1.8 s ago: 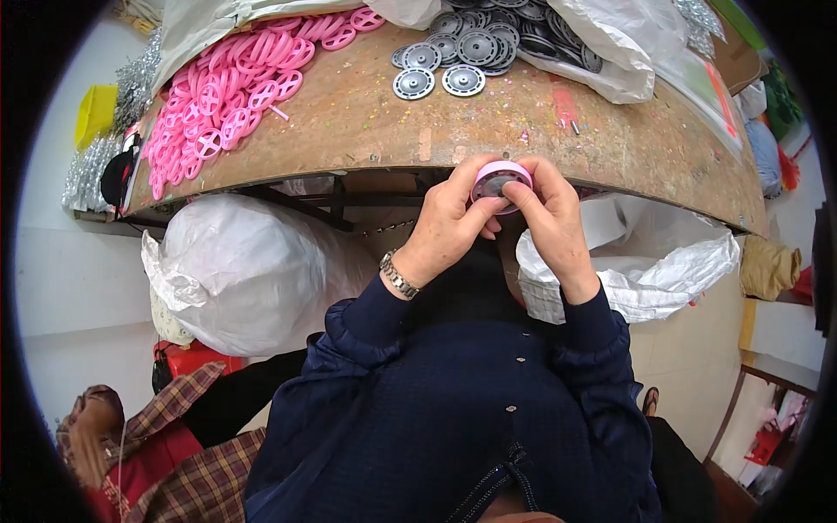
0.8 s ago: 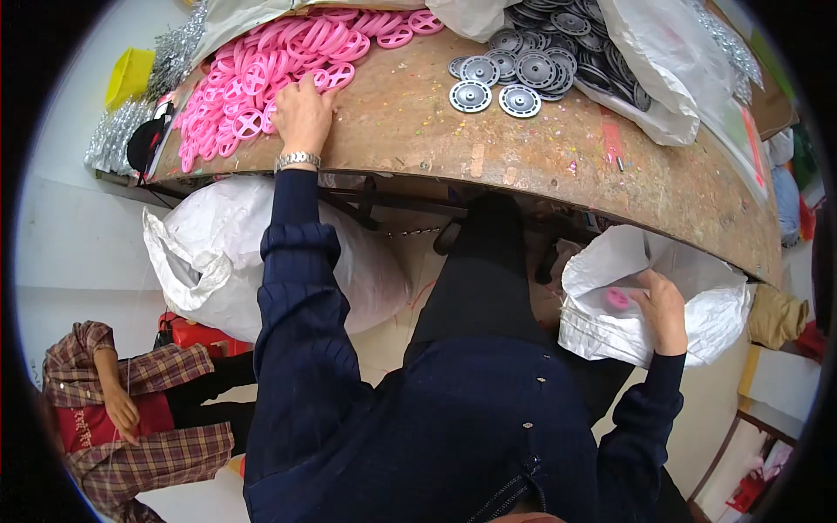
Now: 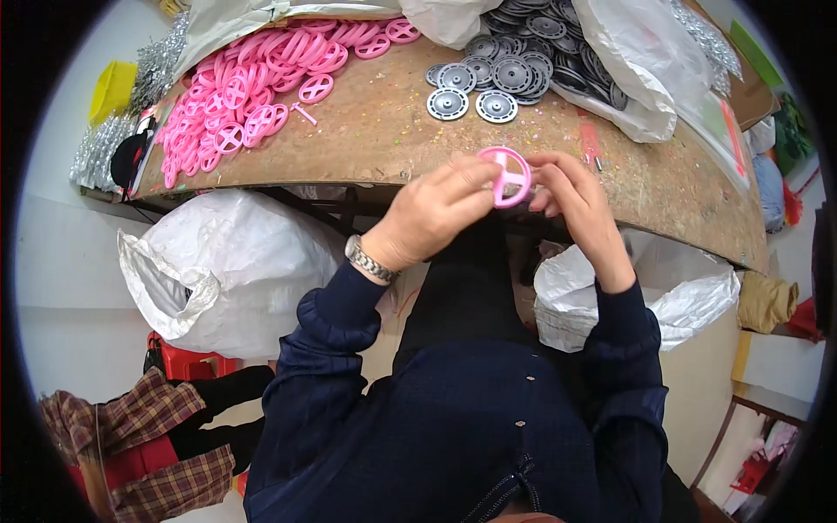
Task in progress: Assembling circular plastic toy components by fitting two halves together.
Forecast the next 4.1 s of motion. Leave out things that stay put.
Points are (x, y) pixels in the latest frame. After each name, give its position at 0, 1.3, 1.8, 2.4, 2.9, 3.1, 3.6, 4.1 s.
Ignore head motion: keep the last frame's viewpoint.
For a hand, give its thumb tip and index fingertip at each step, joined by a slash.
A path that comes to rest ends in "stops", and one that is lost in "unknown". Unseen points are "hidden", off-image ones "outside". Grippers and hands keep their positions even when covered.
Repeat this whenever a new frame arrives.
pink spoked wheel: (502, 177) (451, 139) (477, 152) (518, 180) (526, 203) (534, 199) (547, 212) (599, 238)
grey hubcap disc: (496, 106) (503, 84) (499, 149) (514, 184) (518, 208) (524, 198) (536, 213) (593, 242)
left hand: (475, 206)/(491, 192) (439, 146)/(446, 140) (463, 157)/(470, 150) (493, 189)/(502, 169) (511, 202)/(511, 188) (522, 216)/(514, 169) (527, 228)/(527, 170) (546, 216)/(544, 164)
right hand: (546, 165)/(532, 162) (506, 97)/(513, 96) (523, 141)/(521, 143) (528, 181)/(526, 166) (532, 204)/(525, 195) (535, 194)/(532, 188) (540, 212)/(539, 201) (598, 236)/(600, 229)

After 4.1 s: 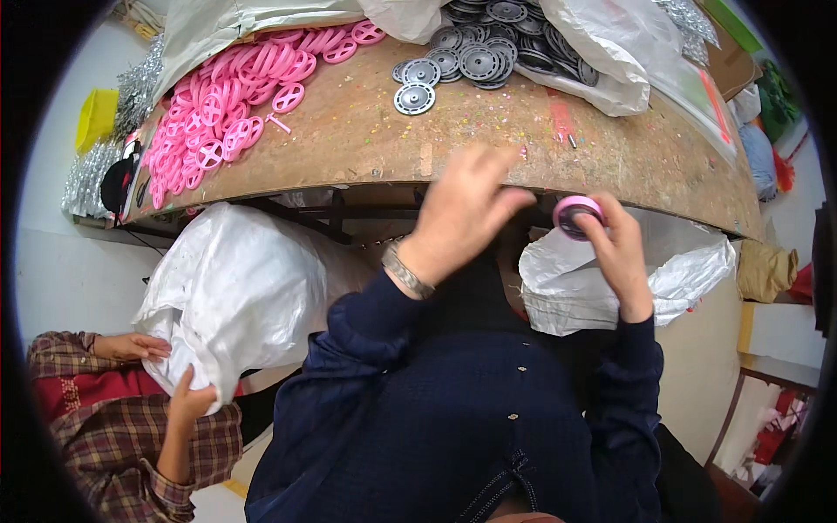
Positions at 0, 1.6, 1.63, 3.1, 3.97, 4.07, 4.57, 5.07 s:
pink spoked wheel: (288, 97) (289, 89) (290, 89) (485, 158) (503, 185) (501, 183) (507, 186) (505, 189)
grey hubcap disc: (415, 98) (502, 147) (502, 147) (500, 156) (506, 195) stops
left hand: (523, 199)/(516, 146) (327, 89)/(309, 78) (317, 92)/(300, 83) (479, 170)/(483, 146) (491, 182)/(496, 177) (492, 179)/(496, 177) (503, 202)/(501, 166) (505, 209)/(502, 160)
right hand: (581, 216)/(583, 209) (512, 150)/(515, 147) (511, 150)/(514, 147) (510, 153)/(520, 141) (514, 192)/(514, 181) (513, 188)/(512, 178) (519, 176)/(515, 176) (510, 189)/(512, 181)

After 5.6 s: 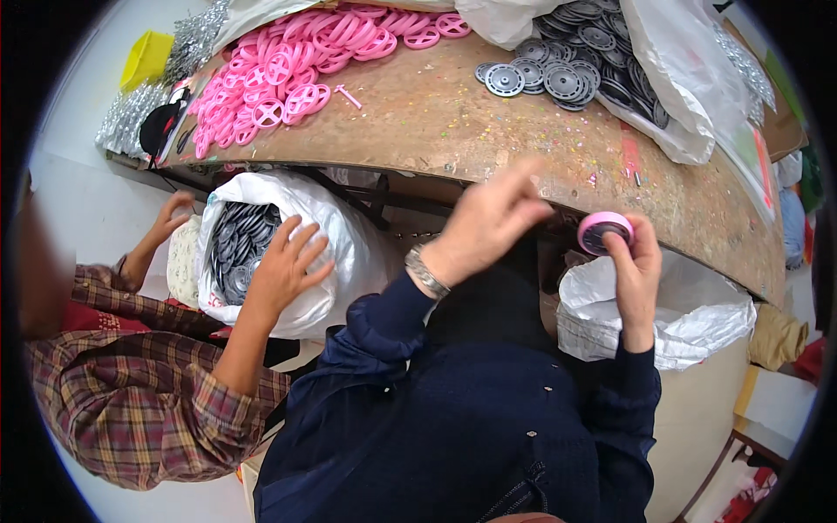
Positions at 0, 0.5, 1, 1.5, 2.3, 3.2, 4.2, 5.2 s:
pink spoked wheel: (605, 231) (646, 299) hidden hidden hidden hidden hidden hidden
pink spoked wheel: (309, 99) (312, 93) (382, 84) (452, 90) (520, 138) (518, 128) (584, 195) (605, 218)
grey hubcap disc: (564, 82) (564, 82) (564, 82) (564, 82) (564, 82) (569, 87) (580, 185) (582, 220)
left hand: (532, 205)/(534, 155) (335, 93)/(295, 82) (390, 89)/(373, 68) (470, 112)/(457, 67) (520, 150)/(514, 117) (514, 136)/(509, 111) (548, 198)/(556, 156) (577, 216)/(581, 202)
right hand: (607, 234)/(613, 223) (663, 300)/(673, 289) (641, 294)/(649, 272) (628, 256)/(630, 233) (565, 124)/(567, 113) (579, 87)/(589, 87) (601, 185)/(596, 186) (593, 215)/(593, 207)

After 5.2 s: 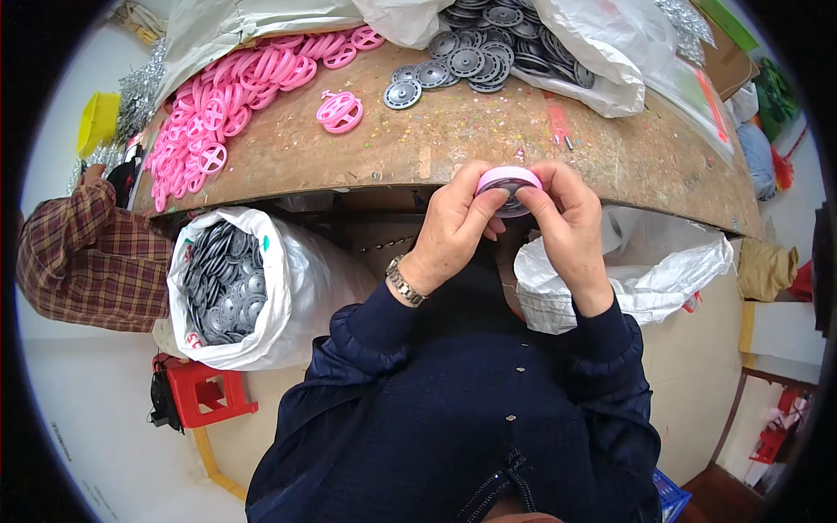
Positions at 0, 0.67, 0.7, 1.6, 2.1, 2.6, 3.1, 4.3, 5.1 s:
pink spoked wheel: (509, 188) (506, 205) (506, 204) (613, 236) hidden hidden hidden hidden hidden
grey hubcap disc: (509, 197) (506, 210) (506, 209) (611, 244) hidden hidden hidden hidden hidden
grey hubcap disc: (402, 93) (402, 93) (402, 93) (402, 93) (417, 95) (481, 181) (505, 280) (544, 262) (528, 256)
left hand: (502, 194)/(506, 180) (496, 191)/(496, 183) (498, 193)/(499, 182) (467, 133)/(455, 98) (434, 108)/(414, 89) (460, 167)/(439, 124) (372, 125)/(340, 98) (365, 134)/(325, 104) (359, 113)/(335, 98)
right hand: (520, 189)/(518, 182) (511, 197)/(507, 194) (513, 197)/(508, 194) (622, 247)/(620, 226) (595, 240)/(595, 215) (501, 191)/(500, 176) (517, 291)/(521, 275) (548, 277)/(558, 272) (539, 260)/(550, 259)

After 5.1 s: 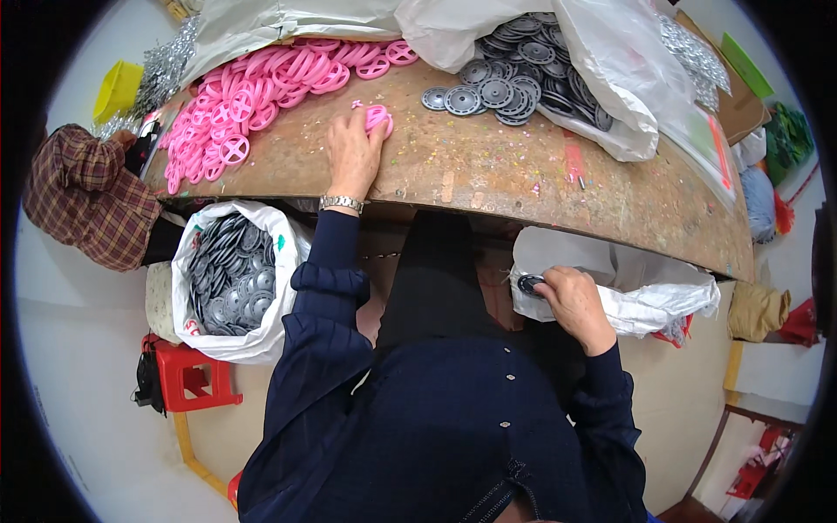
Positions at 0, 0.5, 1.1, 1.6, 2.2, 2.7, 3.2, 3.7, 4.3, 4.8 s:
pink spoked wheel: (374, 119) (420, 132) (479, 198) (507, 206) (508, 212) (512, 215) (515, 223) (508, 219) (529, 235) (584, 280)
grey hubcap disc: (532, 284) (538, 263) (513, 204) (513, 214) (514, 217) (514, 222) (514, 230) (508, 226) (527, 240) hidden
left hand: (385, 127)/(364, 108) (428, 153)/(406, 104) (461, 190)/(493, 188) (498, 220)/(509, 195) (501, 226)/(511, 198) (504, 226)/(514, 209) (507, 235)/(513, 218) (504, 214)/(505, 209) (520, 250)/(526, 221) (418, 146)/(389, 108)
right hand: (540, 287)/(550, 287) (549, 273)/(553, 265) (522, 218)/(523, 206) (521, 221)/(523, 200) (523, 223)/(533, 201) (526, 228)/(539, 216) (528, 229)/(527, 221) (525, 219)/(522, 216) (531, 237)/(535, 234) (607, 277)/(615, 265)

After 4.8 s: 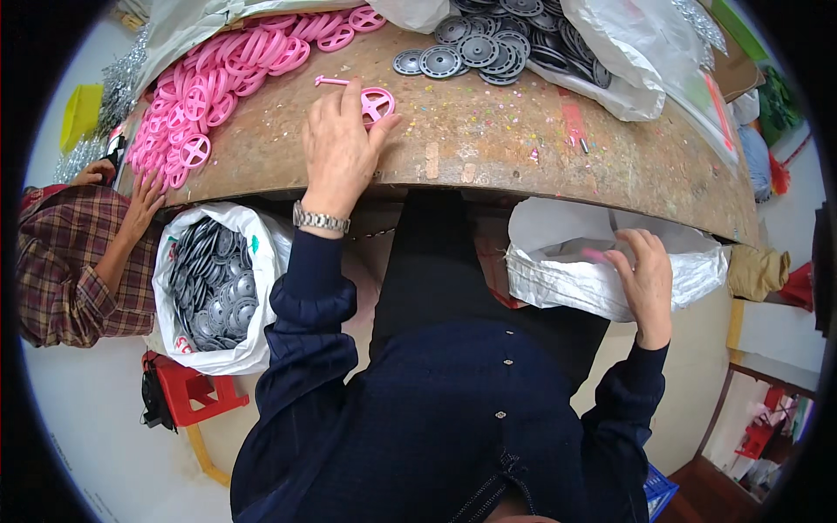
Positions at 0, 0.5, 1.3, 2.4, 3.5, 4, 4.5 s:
pink spoked wheel: (373, 106) (410, 116) (412, 121) (484, 156) (506, 176) (507, 180) (518, 189)
grey hubcap disc: (477, 51) (477, 51) (435, 43) (491, 154) (508, 187) (506, 186) (517, 196)
left hand: (394, 119)/(355, 80) (428, 134)/(391, 86) (428, 141)/(384, 90) (488, 184)/(481, 115) (491, 188)/(501, 165) (505, 196)/(503, 164) (513, 209)/(515, 161)
right hand: (616, 249)/(624, 235) (511, 102)/(502, 78) (445, 49)/(441, 41) (500, 159)/(495, 130) (520, 183)/(515, 161) (519, 182)/(516, 172) (525, 188)/(522, 182)

